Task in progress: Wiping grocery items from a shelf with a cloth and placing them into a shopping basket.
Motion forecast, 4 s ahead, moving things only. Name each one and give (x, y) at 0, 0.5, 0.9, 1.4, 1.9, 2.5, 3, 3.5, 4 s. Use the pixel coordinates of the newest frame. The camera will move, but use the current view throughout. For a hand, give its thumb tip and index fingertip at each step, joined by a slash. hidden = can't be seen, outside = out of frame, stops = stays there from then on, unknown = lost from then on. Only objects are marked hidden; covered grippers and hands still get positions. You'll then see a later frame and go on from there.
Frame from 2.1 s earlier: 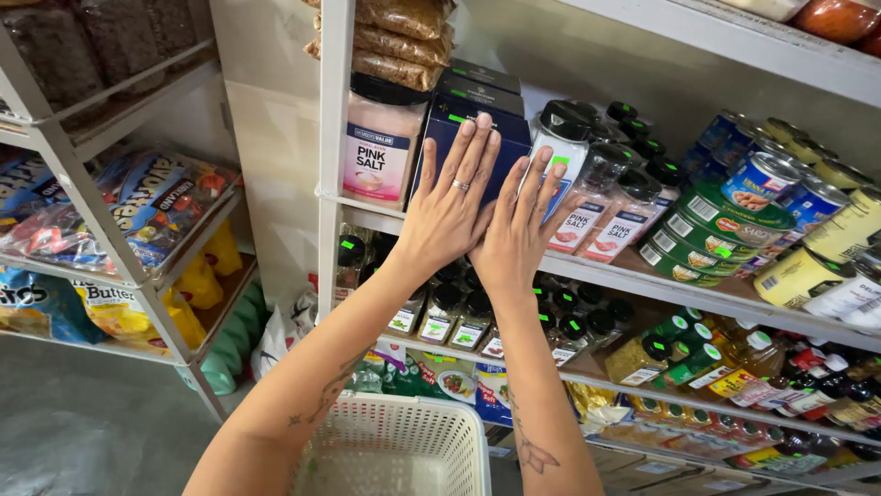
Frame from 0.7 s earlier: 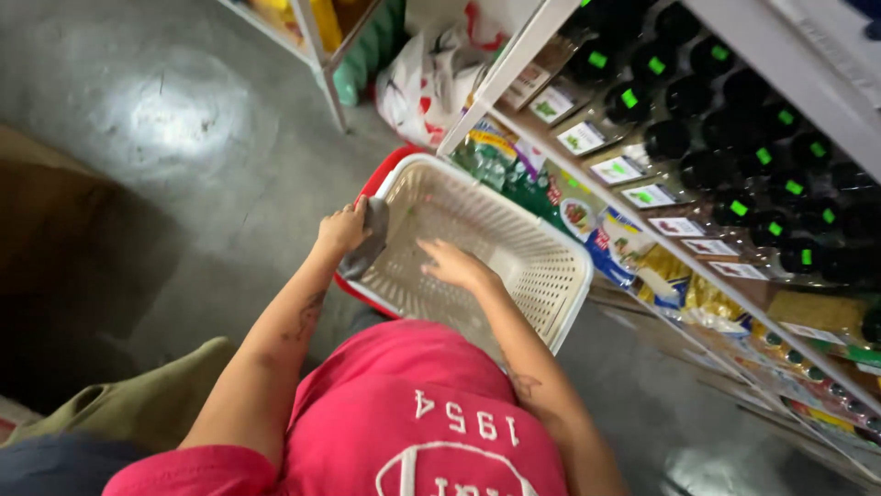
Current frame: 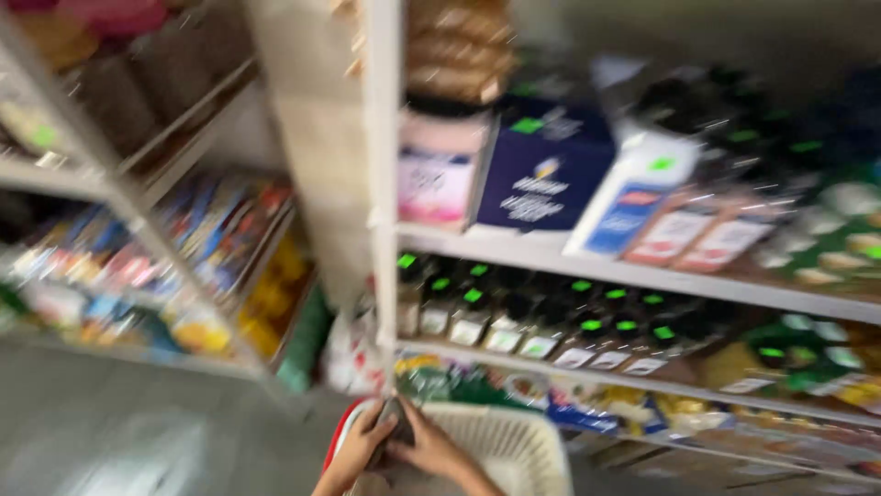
gray cloth: (395, 424) (472, 391) (485, 415) (551, 261) (539, 270) (540, 246) (543, 151) (547, 166) (580, 126)
left hand: (388, 421)/(387, 401) (471, 393)/(466, 385) (475, 412)/(474, 388) (524, 224)/(522, 201) (556, 231)/(554, 168) (515, 208)/(518, 205) (528, 127)/(543, 111) (542, 148)/(550, 138) (558, 115)/(559, 119)
right hand: (387, 440)/(395, 389) (487, 387)/(490, 373) (508, 410)/(508, 392) (580, 235)/(601, 220) (550, 240)/(557, 205) (563, 233)/(561, 226) (554, 153)/(544, 107) (564, 175)/(553, 142) (582, 147)/(583, 102)

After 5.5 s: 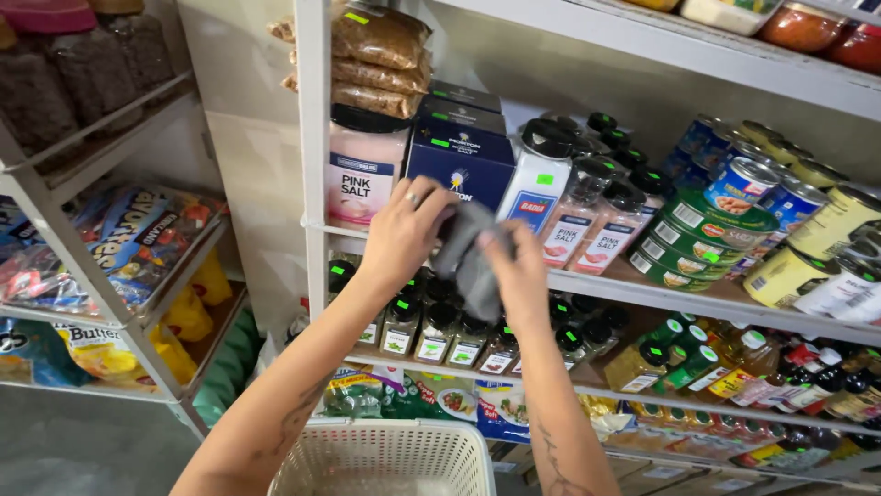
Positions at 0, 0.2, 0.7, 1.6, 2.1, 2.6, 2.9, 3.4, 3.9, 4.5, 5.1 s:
gray cloth: (472, 258) (479, 179) (440, 220) (438, 193) (440, 207) (435, 211) (441, 211) (447, 219) (471, 214) (473, 213) (454, 238)
bunch of clear bags of brown grains: (372, 58) (372, 58) (372, 58) (372, 58) (372, 58) (365, 57) (371, 57) (377, 59) (428, 57) (450, 85) (431, 105)
left hand: (451, 205)/(455, 202) (457, 154)/(459, 136) (429, 218)/(434, 221) (396, 83)/(401, 31) (384, 106)/(395, 35) (387, 92)/(399, 18) (363, 69)/(388, 27) (395, 79)/(405, 34) (454, 112)/(443, 28) (450, 35)/(447, 66) (399, 118)/(389, 75)
right hand: (480, 239)/(489, 233) (486, 167)/(503, 145) (463, 220)/(433, 206) (419, 104)/(429, 72) (418, 131)/(424, 58) (409, 128)/(424, 41) (405, 122)/(405, 40) (423, 129)/(422, 64) (481, 140)/(484, 77) (502, 105)/(510, 110) (494, 160)/(510, 177)

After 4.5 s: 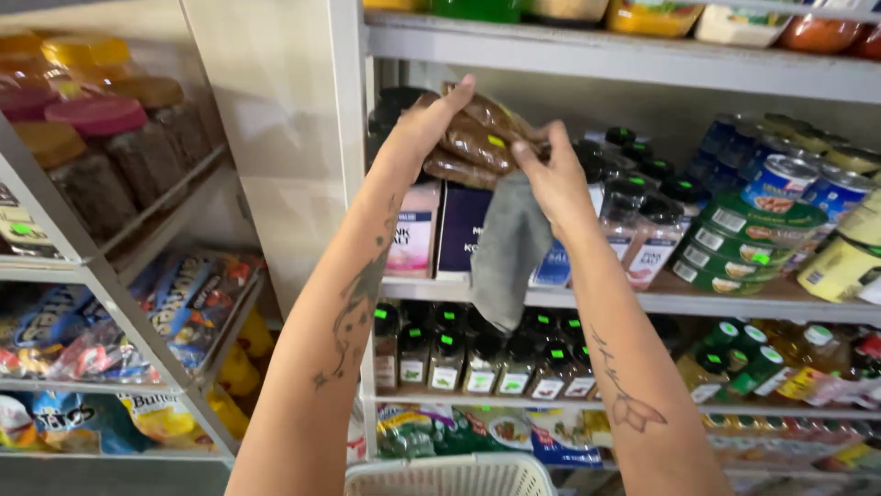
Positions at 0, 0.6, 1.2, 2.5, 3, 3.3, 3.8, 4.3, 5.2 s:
gray cloth: (508, 248) (495, 276) hidden outside (458, 292) (498, 278) (508, 284) (519, 302) hidden
bunch of clear bags of brown grains: (478, 138) (476, 162) (507, 306) outside hidden hidden hidden (402, 483) (402, 483)
navy Morton kosher salt box: (471, 227) (471, 227) (471, 227) (471, 227) (471, 227) (462, 153) (480, 172) (491, 205) outside
left hand: (468, 89)/(465, 115) (437, 176)/(418, 136) (470, 384)/(369, 300) outside (437, 285)/(442, 249) (449, 165)/(455, 126) (458, 207)/(461, 181) (459, 229)/(489, 178) outside
right hand: (523, 144)/(531, 146) (525, 197)/(543, 211) (552, 387)/(561, 351) outside (469, 283)/(461, 256) (476, 179)/(476, 136) (483, 222)/(488, 176) (516, 240)/(528, 196) outside

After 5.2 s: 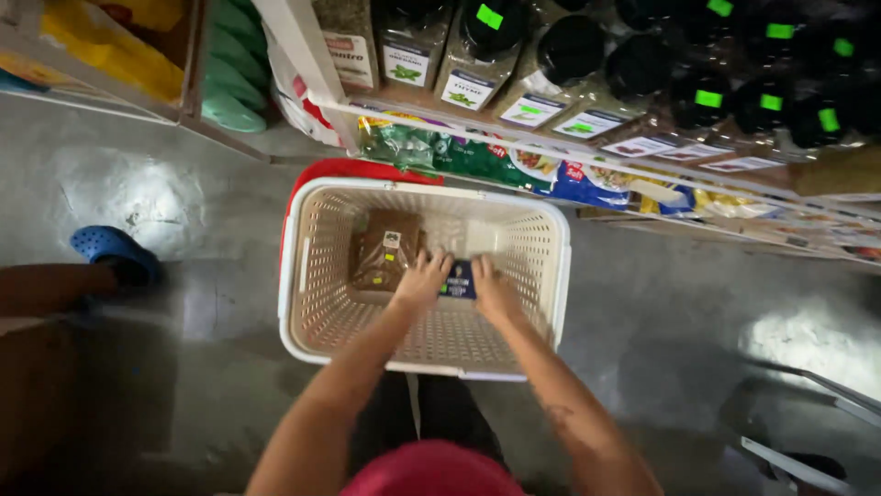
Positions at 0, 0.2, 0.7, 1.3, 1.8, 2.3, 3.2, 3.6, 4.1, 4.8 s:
gray cloth: hidden hidden hidden outside outside (737, 101) hidden hidden (535, 215) outside
navy Morton kosher salt box: (460, 278) (445, 289) (458, 305) stops
navy Morton kosher salt box: hidden hidden hidden hidden hidden hidden (474, 245) (448, 258) (461, 283) (461, 283)
left hand: (428, 294)/(446, 257) (429, 277)/(437, 270) (446, 251)/(462, 228) unknown
right hand: (483, 296)/(476, 258) (468, 299)/(456, 273) (480, 280)/(495, 258) unknown

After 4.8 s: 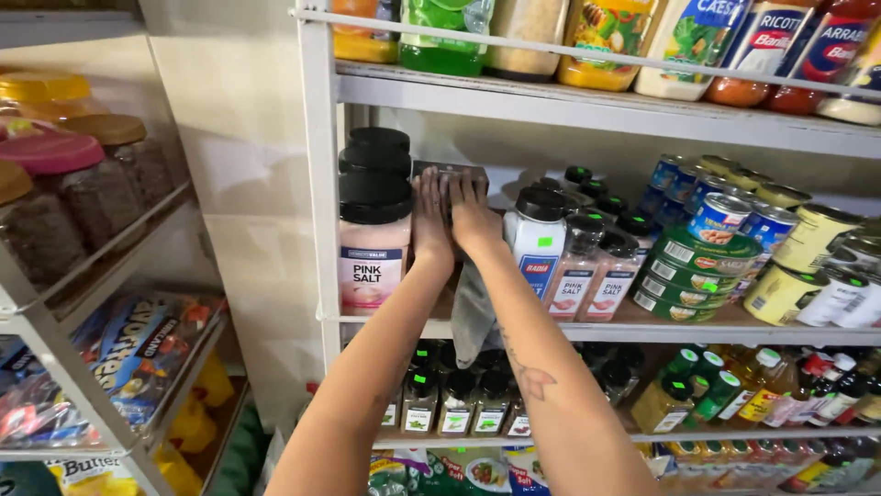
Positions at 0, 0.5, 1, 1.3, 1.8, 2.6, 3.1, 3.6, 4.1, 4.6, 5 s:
gray cloth: (471, 314) (467, 339) (452, 342) (462, 372) outside outside outside (476, 321) (428, 266) (428, 262) (375, 277)
navy Morton kosher salt box: (450, 207) (454, 220) (453, 256) (457, 291) (479, 414) outside outside hidden hidden hidden hidden
left hand: (445, 214)/(443, 183) (449, 236)/(448, 201) (437, 259)/(447, 235) (425, 307)/(455, 265) (505, 488)/(514, 458) outside outside (442, 323)/(451, 309) (437, 308)/(434, 308) (433, 286)/(437, 279) (322, 217)/(288, 187)
right hand: (462, 221)/(456, 178) (470, 241)/(459, 200) (467, 293)/(459, 239) (468, 327)/(469, 270) (507, 494)/(532, 463) outside outside (492, 342)/(498, 319) (456, 295)/(453, 298) (453, 271)/(450, 277) (354, 205)/(351, 186)

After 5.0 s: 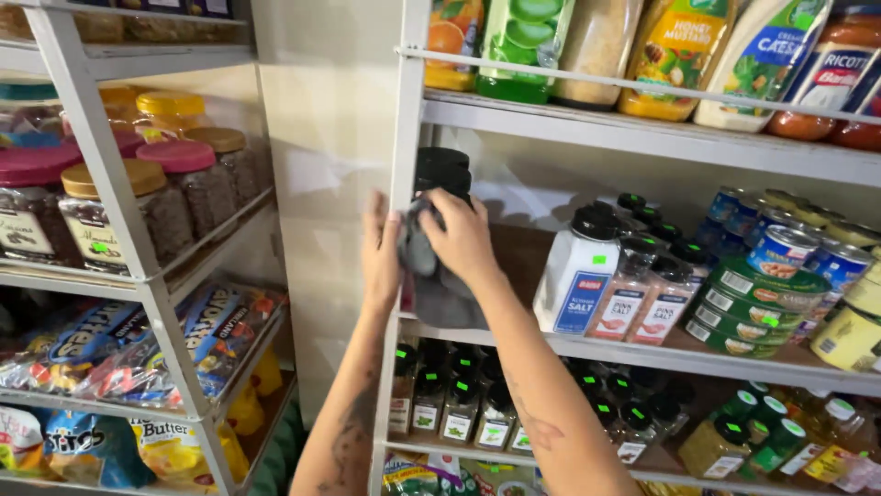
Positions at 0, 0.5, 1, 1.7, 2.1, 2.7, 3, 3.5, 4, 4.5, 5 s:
gray cloth: (438, 276) (438, 259) (419, 248) (425, 191) (444, 202) (438, 178) (423, 168) (482, 304) (483, 284) (479, 278) (482, 316)
left hand: (403, 220)/(377, 195) (441, 250)/(425, 218) (458, 302)/(457, 286) (446, 256)/(432, 218) (469, 240)/(449, 205) (461, 198)/(441, 184) (445, 211)/(452, 199) (498, 323)/(480, 332) (492, 313)/(489, 315) (485, 296)/(485, 301) (470, 340)/(469, 313)
right hand: (426, 213)/(425, 197) (432, 211)/(429, 204) (424, 220)/(427, 206) (431, 188)/(458, 157) (411, 187)/(407, 180) (420, 166)/(425, 158) (423, 175)/(411, 168) (490, 300)/(489, 304) (482, 270)/(477, 265) (485, 281)/(478, 280) (491, 348)/(490, 317)

